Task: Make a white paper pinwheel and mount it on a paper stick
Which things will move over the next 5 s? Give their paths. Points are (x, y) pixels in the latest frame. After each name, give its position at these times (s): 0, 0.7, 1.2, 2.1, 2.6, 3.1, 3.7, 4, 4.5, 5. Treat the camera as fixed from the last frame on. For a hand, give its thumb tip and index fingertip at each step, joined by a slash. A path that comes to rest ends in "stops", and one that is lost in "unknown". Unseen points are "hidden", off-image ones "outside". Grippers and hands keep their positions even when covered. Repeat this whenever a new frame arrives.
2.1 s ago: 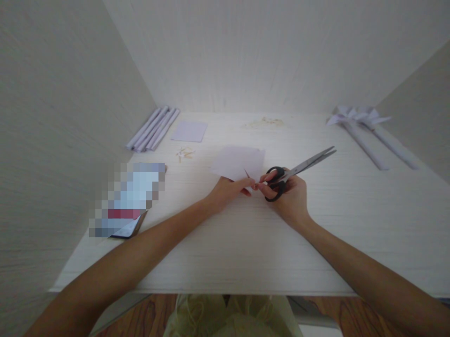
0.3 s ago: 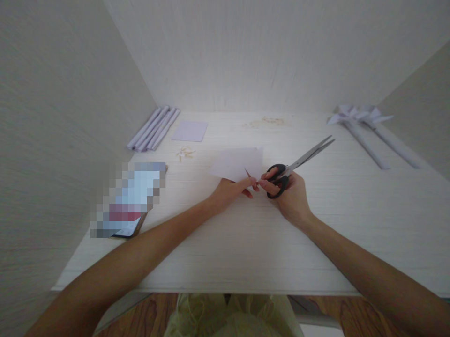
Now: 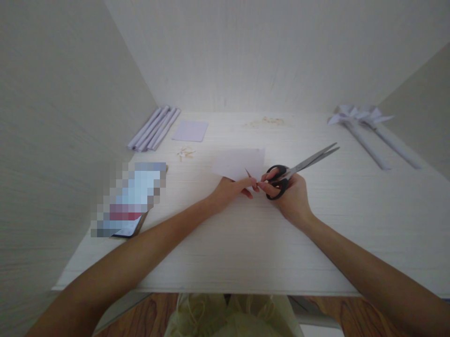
black-handled scissors: (291, 172) (289, 170) (292, 167) (302, 161) (285, 169) (283, 169) (288, 166) (284, 172) stops
white paper square with diagonal slits: (240, 166) (238, 165) (247, 163) (243, 160) (241, 156) (242, 154) (241, 162) (237, 161) (241, 163) (243, 164)
left hand: (257, 181)/(257, 184) (258, 179)/(258, 183) (234, 158)/(231, 157) (248, 170)/(244, 175) (252, 168)/(246, 173) (253, 170)/(246, 171) (254, 172)/(249, 183) (251, 167)/(247, 179) (255, 172)/(249, 182) (256, 173)/(250, 185)
right hand: (259, 183)/(268, 179) (260, 182)/(268, 179) (265, 177)/(272, 176) (273, 172)/(280, 171) (257, 181)/(264, 180) (254, 182)/(264, 181) (261, 177)/(268, 176) (253, 188)/(263, 182) (254, 185)/(265, 180) (254, 183)/(266, 180)

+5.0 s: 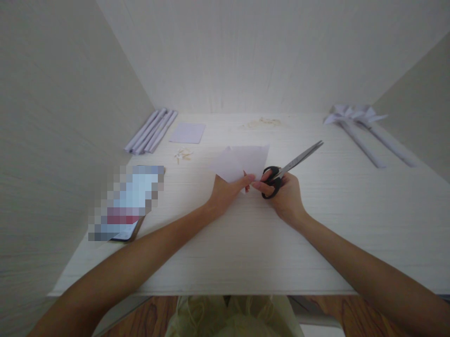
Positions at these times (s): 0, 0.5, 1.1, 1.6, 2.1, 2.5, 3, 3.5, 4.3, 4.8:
black-handled scissors: (283, 171) (283, 169) (260, 180) (256, 190) (256, 190) (255, 190) (255, 190) (255, 190) (252, 190) (250, 191)
white paper square with diagonal slits: (240, 165) (239, 167) (217, 153) (215, 154) (215, 154) (215, 154) (215, 154) (213, 155) (212, 156) (210, 157)
left hand: (254, 174)/(247, 186) (252, 174)/(249, 187) (232, 158)/(233, 161) (230, 158)/(231, 160) (231, 159)/(233, 162) (230, 158)/(232, 161) stops
right hand: (252, 184)/(263, 181) (253, 182)/(265, 183) (253, 190)/(259, 199) (252, 199)/(266, 213) (251, 198)/(265, 212) (252, 199)/(266, 213) (253, 200)/(267, 212) (253, 197)/(263, 214) (248, 200)/(260, 213) (244, 200)/(260, 212)

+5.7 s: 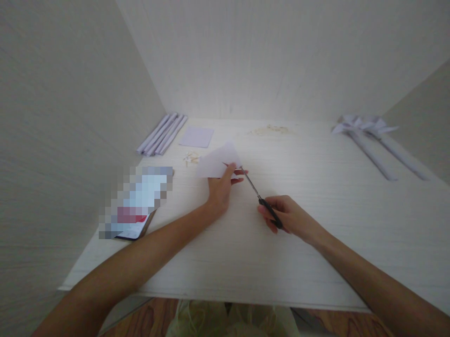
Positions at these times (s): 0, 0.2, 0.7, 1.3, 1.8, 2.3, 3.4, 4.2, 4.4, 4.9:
black-handled scissors: (259, 198) (262, 194) (287, 176) (286, 178) (284, 180) (276, 180) (311, 170) (293, 177) (293, 177) (287, 180)
white paper square with diagonal slits: (220, 162) (222, 162) (248, 171) (248, 170) (250, 169) (251, 169) (258, 175) (251, 170) (248, 169) (244, 169)
left hand: (236, 162)/(234, 164) (237, 164)/(236, 166) (262, 185)/(258, 190) (255, 176)/(253, 174) (246, 170)/(245, 169) (249, 170)/(246, 169) (262, 187)/(259, 178) (264, 188)/(261, 187) (262, 184)/(258, 189) (259, 180)/(256, 179)
right hand: (253, 210)/(270, 221) (256, 204)/(270, 218) (268, 186)/(272, 189) (263, 194)/(271, 191) (261, 196)/(269, 193) (256, 200)/(271, 192) (282, 173)/(293, 178) (267, 186)/(276, 185) (265, 188)/(275, 186) (258, 196)/(270, 191)

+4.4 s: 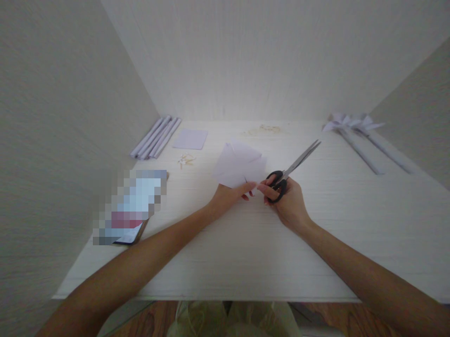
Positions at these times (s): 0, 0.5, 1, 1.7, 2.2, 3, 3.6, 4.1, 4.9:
left hand: (256, 182)/(253, 188) (253, 179)/(251, 179) (254, 178)/(251, 181) (254, 178)/(251, 181) (254, 179)/(252, 181) (259, 182)/(253, 184) (253, 175)/(250, 174) stops
right hand: (259, 186)/(268, 184) (252, 194)/(264, 189) (253, 194)/(264, 189) (253, 194)/(264, 189) (253, 193)/(264, 188) (254, 191)/(265, 187) (254, 190)/(265, 186) (254, 189)/(266, 187) (256, 183)/(266, 184)

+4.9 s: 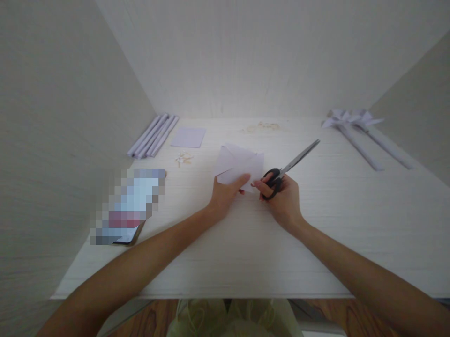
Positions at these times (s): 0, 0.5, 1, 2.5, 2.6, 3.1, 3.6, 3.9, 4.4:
black-handled scissors: (283, 172) (282, 173) (262, 182) (254, 195) stops
white paper square with diagonal slits: (239, 167) (241, 166) (217, 158) (214, 158) stops
left hand: (250, 173)/(246, 173) (253, 178)/(250, 179) (232, 162)/(231, 161) (230, 162)/(228, 159) stops
right hand: (254, 180)/(264, 182) (252, 184)/(264, 183) (254, 190)/(265, 208) (249, 204)/(267, 221) stops

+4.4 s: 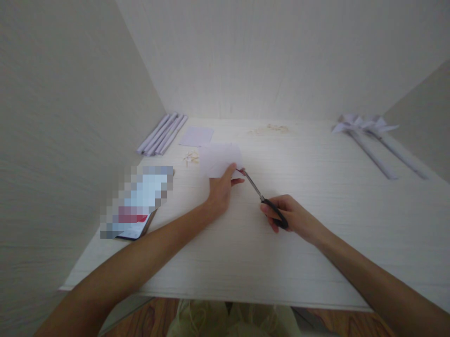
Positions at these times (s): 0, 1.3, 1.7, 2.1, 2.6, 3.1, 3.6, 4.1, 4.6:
black-handled scissors: (262, 198) (294, 178) (294, 179) (294, 179) (296, 183) (295, 185) (295, 179) (288, 176) (288, 176)
white paper square with diagonal slits: (220, 161) (246, 170) (246, 169) (246, 170) (247, 169) (247, 170) (245, 168) (251, 165) (248, 166)
left hand: (236, 163)/(235, 163) (259, 180)/(259, 178) (259, 180)/(258, 177) (260, 180)/(259, 177) (261, 182)/(261, 179) (260, 182)/(262, 179) (258, 180)/(260, 181) stops
right hand: (257, 206)/(273, 225) (264, 190)/(271, 188) (262, 191)/(271, 188) (262, 190)/(271, 188) (264, 189)/(273, 188) (265, 190)/(272, 188) (266, 187)/(273, 187) (262, 189)/(271, 189) (262, 191)/(271, 189)

